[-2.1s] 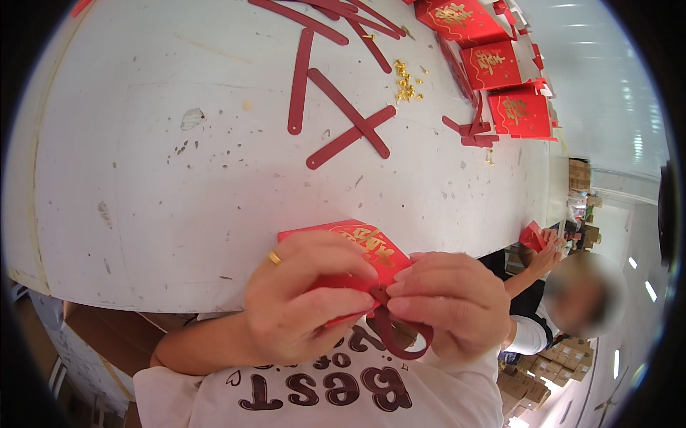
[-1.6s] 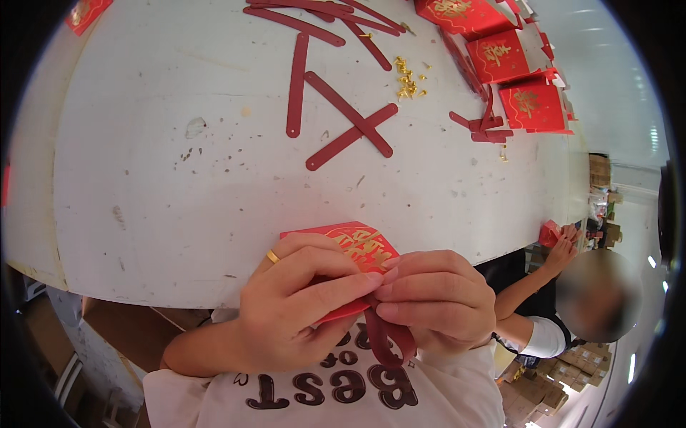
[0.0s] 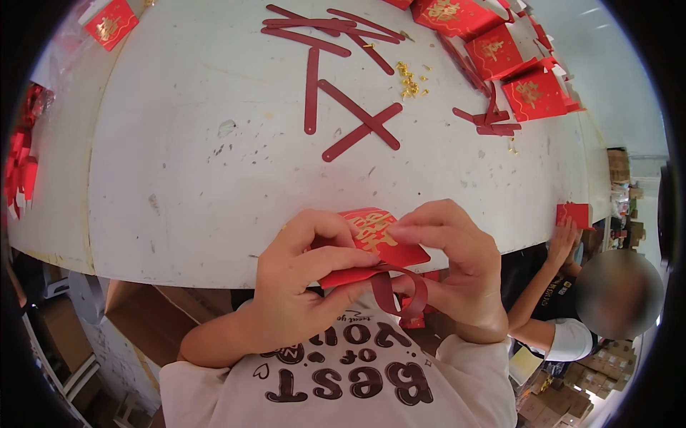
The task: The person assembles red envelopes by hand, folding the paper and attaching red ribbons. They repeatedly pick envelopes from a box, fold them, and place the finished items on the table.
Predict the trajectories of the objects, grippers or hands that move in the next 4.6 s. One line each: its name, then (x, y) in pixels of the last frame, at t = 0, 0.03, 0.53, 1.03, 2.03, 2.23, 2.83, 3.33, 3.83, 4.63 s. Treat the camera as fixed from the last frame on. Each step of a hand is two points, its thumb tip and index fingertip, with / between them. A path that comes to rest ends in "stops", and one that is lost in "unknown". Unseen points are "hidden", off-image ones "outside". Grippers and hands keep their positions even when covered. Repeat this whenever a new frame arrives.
red paper gift box with gold print: (371, 244) (371, 242) (370, 243) (385, 291) (393, 273) (451, 307) hidden hidden hidden hidden
dark red handle strap: (401, 302) (401, 302) (380, 278) (398, 248) (359, 271) (514, 319) hidden hidden hidden hidden
red paper gift box with gold print: (109, 22) (109, 22) (109, 22) (109, 22) (109, 22) (109, 22) (106, 27) (336, 228) (353, 256) (386, 262)
left hand: (363, 282)/(373, 257) (361, 284)/(373, 260) (356, 284)/(373, 256) (380, 287)/(390, 274) (343, 289)/(363, 262) (214, 131)/(234, 87) (105, 31)/(100, 17) (320, 267)/(306, 212) (306, 296)/(306, 245) (340, 301)/(341, 251)
right hand: (396, 276)/(403, 230) (395, 281)/(398, 237) (391, 292)/(393, 246) (382, 231)/(390, 231) (385, 283)/(391, 258) (497, 322)/(498, 311) (455, 297)/(458, 287) (338, 282)/(381, 193) (360, 288)/(375, 252) (408, 288)/(394, 251)

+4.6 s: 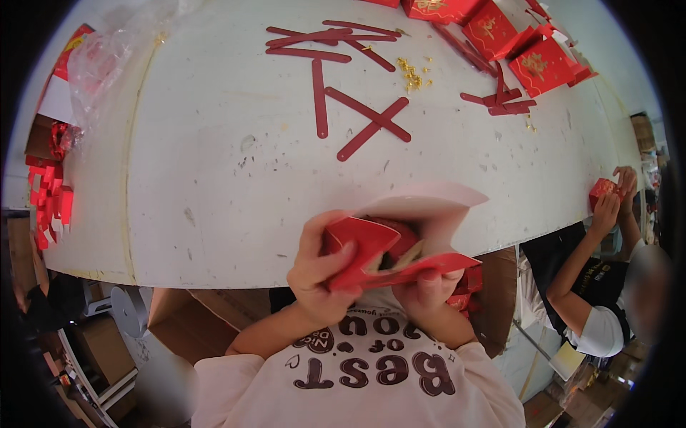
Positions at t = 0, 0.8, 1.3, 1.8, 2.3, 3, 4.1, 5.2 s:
red paper gift box with gold print: (394, 244) (380, 244) (372, 242) (386, 228) (366, 206) (334, 231) (395, 208) (385, 219)
dark red handle strap: (368, 113) (368, 113) (368, 113) (368, 113) (363, 112) (387, 288) (333, 286) (282, 289)
pile of gold fasteners: (413, 74) (413, 74) (413, 74) (413, 74) (413, 74) (413, 74) (413, 74) (551, 137)
left hand: (359, 289)/(360, 242) (348, 248)/(348, 225) (336, 225)/(369, 205) (356, 242)/(361, 228) (347, 231)/(352, 218) (351, 223)/(352, 205) (348, 221)/(343, 209) (309, 219)/(311, 208)
right hand: (426, 273)/(411, 238) (393, 254)/(406, 221) (398, 222)/(397, 210) (388, 236)/(414, 202) (401, 135)/(407, 128) (374, 220)/(371, 208) (454, 93)/(448, 73) (559, 131)/(558, 123)

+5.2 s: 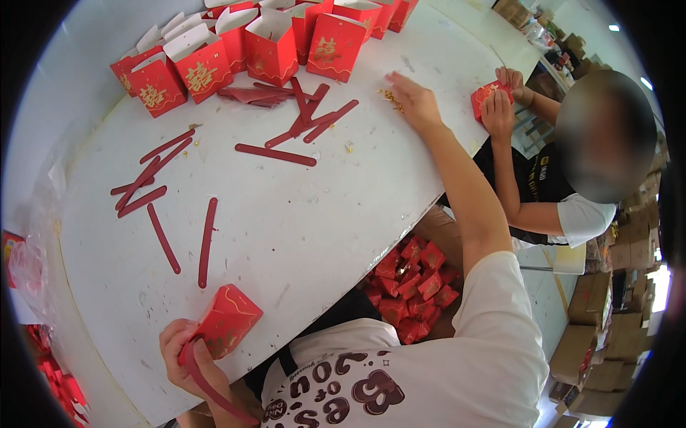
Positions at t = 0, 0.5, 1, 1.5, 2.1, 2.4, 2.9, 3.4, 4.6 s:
red paper gift box with gold print: (225, 321) (225, 324) (219, 318) (213, 315) (213, 317) (209, 319) (225, 325) (221, 326) (230, 331)
dark red handle strap: (214, 392) (222, 391) (231, 378) (227, 377) (231, 369) (239, 367) (244, 376) (170, 302) (219, 375)
left hand: (194, 340)/(191, 331) (206, 341)/(197, 334) (217, 330)/(205, 319) (216, 328)/(204, 317) (217, 328)/(206, 318) (221, 334)/(205, 327) (244, 344)/(227, 344) (249, 341)/(230, 342) (259, 360)/(242, 355)
right hand: (397, 87)/(391, 80) (338, 163)/(328, 158) (244, 343)/(229, 333) (237, 333)/(223, 314) (237, 340)/(225, 323) (228, 329)/(211, 308) (252, 345)/(232, 342) (235, 312)/(188, 300) (272, 346)/(238, 340)

